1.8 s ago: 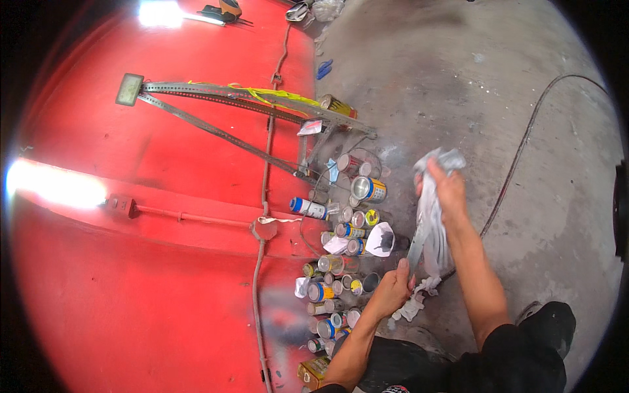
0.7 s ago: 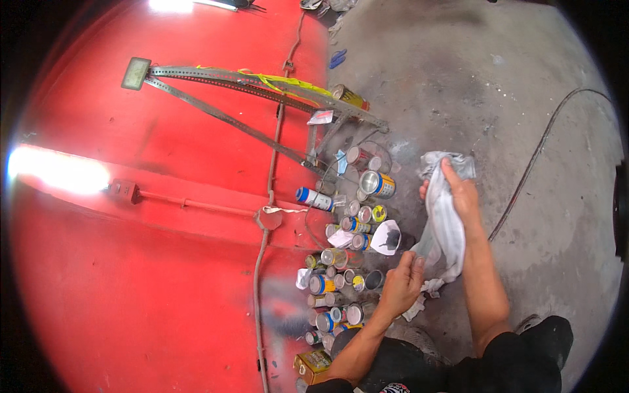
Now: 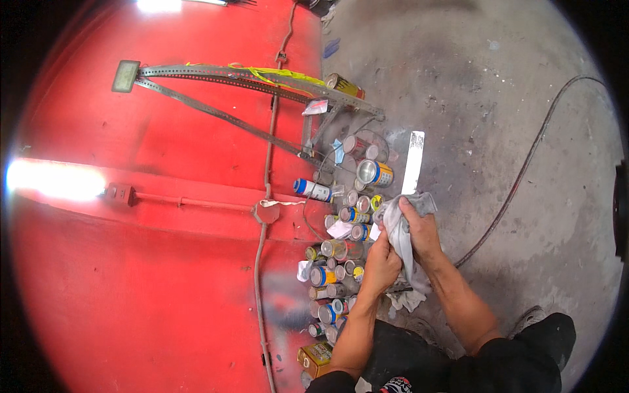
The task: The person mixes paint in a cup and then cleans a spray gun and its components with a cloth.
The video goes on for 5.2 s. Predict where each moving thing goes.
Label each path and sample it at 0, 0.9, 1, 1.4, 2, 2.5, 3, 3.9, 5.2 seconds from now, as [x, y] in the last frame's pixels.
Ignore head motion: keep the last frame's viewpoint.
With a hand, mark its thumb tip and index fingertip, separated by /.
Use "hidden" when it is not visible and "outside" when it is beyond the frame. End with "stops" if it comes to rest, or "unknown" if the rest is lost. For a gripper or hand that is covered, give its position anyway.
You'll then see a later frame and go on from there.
grey-white cleaning cloth: [405, 228] [412, 251] [420, 263] [398, 283] [387, 284] [405, 288] [395, 233] [401, 302] [389, 279]
flat metal mixing stick: [409, 187] [378, 213] [367, 237] [318, 261] [329, 251] [335, 251] [356, 244] [338, 256] [364, 254]
left hand: [404, 239]/[408, 231] [345, 224]/[351, 217] [340, 222]/[351, 218] [270, 254]/[273, 258] [289, 230]/[305, 228] [294, 229]/[308, 229] [324, 218]/[336, 219] [295, 231]/[309, 231] [331, 220]/[346, 214]
right hand: [409, 198]/[404, 200] [383, 237]/[381, 235] [369, 256]/[368, 251] [381, 278]/[385, 273] [369, 277]/[376, 274] [379, 272]/[388, 267] [364, 259]/[373, 258] [372, 284]/[380, 283] [374, 261]/[371, 261]

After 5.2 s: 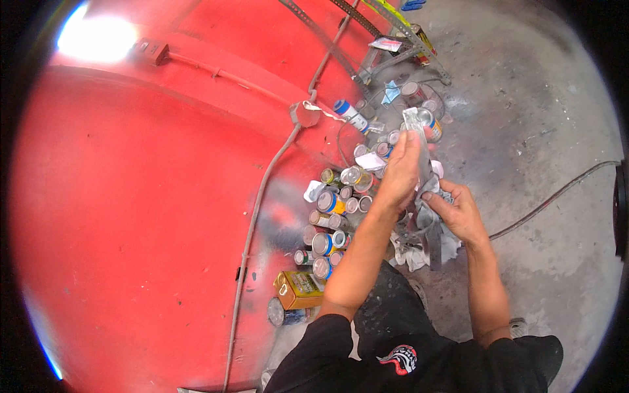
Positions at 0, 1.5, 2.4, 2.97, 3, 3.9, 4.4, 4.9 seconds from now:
grey-white cleaning cloth: [438, 218] [491, 142] [494, 151] [457, 156] [459, 156] [540, 159] [490, 154] [520, 140]
flat metal mixing stick: [426, 182] [488, 156] [490, 155] [472, 139] [475, 140] [489, 152] [482, 168] [504, 161]
left hand: [409, 132]/[422, 136] [477, 192]/[479, 200] [474, 188]/[476, 203] [462, 172]/[460, 189] [464, 173]/[461, 189] [470, 190]/[468, 207] [468, 197]/[470, 206] [473, 193]/[471, 207]
right hand: [432, 193]/[426, 193] [503, 151]/[505, 140] [508, 152]/[500, 161] [468, 154]/[457, 156] [469, 154]/[458, 156] [554, 156]/[547, 142] [503, 139]/[494, 138] [519, 135]/[505, 140]

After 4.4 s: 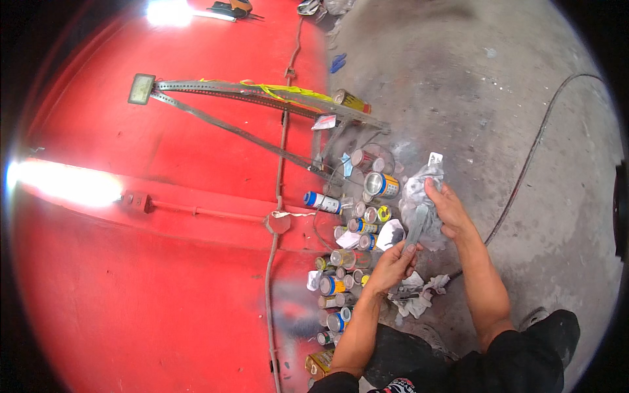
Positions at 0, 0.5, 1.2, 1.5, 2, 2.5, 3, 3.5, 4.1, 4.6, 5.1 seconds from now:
grey-white cleaning cloth: [421, 199] [441, 169] [428, 203] [458, 178] [428, 203] [492, 173] [453, 180] [469, 167] [416, 226] [413, 266] [412, 237]
flat metal mixing stick: [421, 214] [439, 195] [424, 184] [465, 216] [439, 196] [420, 196] [431, 196] [455, 206] [405, 175] [306, 252] [285, 279]
left hand: [416, 248]/[424, 253] [418, 243]/[424, 253] [420, 232]/[424, 248] [431, 268]/[431, 284] [417, 250]/[417, 266] [379, 239]/[392, 242] [409, 242]/[410, 252] [423, 262]/[430, 271] [398, 241]/[400, 245] [283, 245]/[289, 245] [285, 286]/[300, 283]
right hand: [426, 180]/[420, 181] [437, 166]/[428, 178] [424, 193]/[419, 205] [484, 138]/[472, 140] [436, 183]/[427, 189] [506, 156]/[492, 141] [453, 160]/[450, 153] [479, 145]/[475, 143] [408, 213]/[406, 215] [400, 248]/[401, 242] [408, 212]/[410, 218]

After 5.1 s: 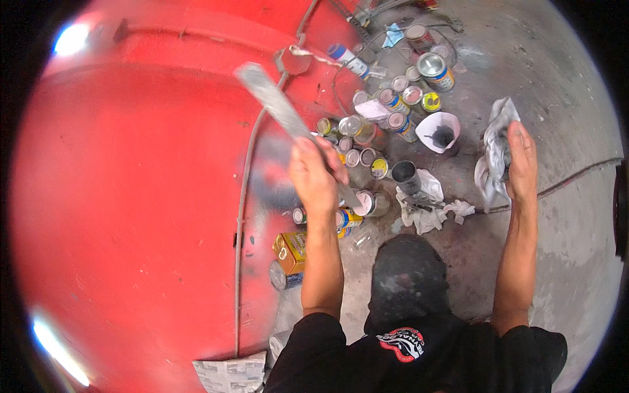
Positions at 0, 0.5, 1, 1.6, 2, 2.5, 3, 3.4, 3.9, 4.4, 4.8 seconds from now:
grey-white cleaning cloth: [496, 152] [461, 194] [470, 184] stops
flat metal mixing stick: [300, 133] [395, 260] [402, 245] [418, 220] [420, 200] [355, 210] [322, 213] stops
spray gun with grey cup: [413, 189] [413, 189] [423, 195] [435, 185] [440, 202] [441, 206] [439, 205] [431, 205] [431, 205] [427, 214] [360, 259]
left hand: [300, 143]/[322, 145] [392, 251]/[392, 257] [400, 242]/[401, 242] [415, 212]/[414, 205] [420, 202]/[417, 193] [352, 212]/[350, 205] [319, 210]/[317, 208] [339, 209]/[339, 208] [396, 235]/[392, 232] [280, 240]/[274, 246] [297, 238]/[283, 238]
right hand: [508, 122]/[496, 129] [454, 176]/[462, 167] [433, 214]/[441, 200] [431, 218]/[444, 210] [444, 227]/[454, 215] [450, 229]/[455, 217] [448, 227]/[451, 214] [450, 211]/[454, 195] [450, 219]/[457, 210] [437, 236]/[436, 224] [377, 270]/[372, 263]

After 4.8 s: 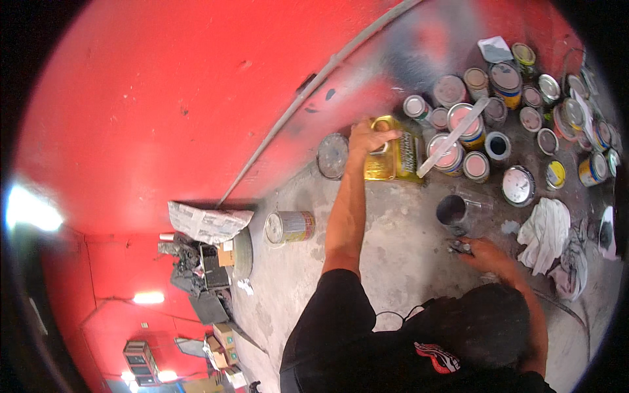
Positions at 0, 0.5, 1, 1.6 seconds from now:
spray gun with grey cup: [457, 230] [442, 261] [452, 275] [449, 272]
yellow rectangular thinner can: [391, 152] [399, 181] [405, 202] [404, 203]
left hand: [396, 138]/[371, 120] [424, 202]/[388, 182] [434, 232]/[400, 223] [434, 236]/[401, 227]
right hand: [465, 259]/[462, 241] [454, 283]/[447, 270] [461, 297]/[455, 286] [459, 296]/[457, 282]

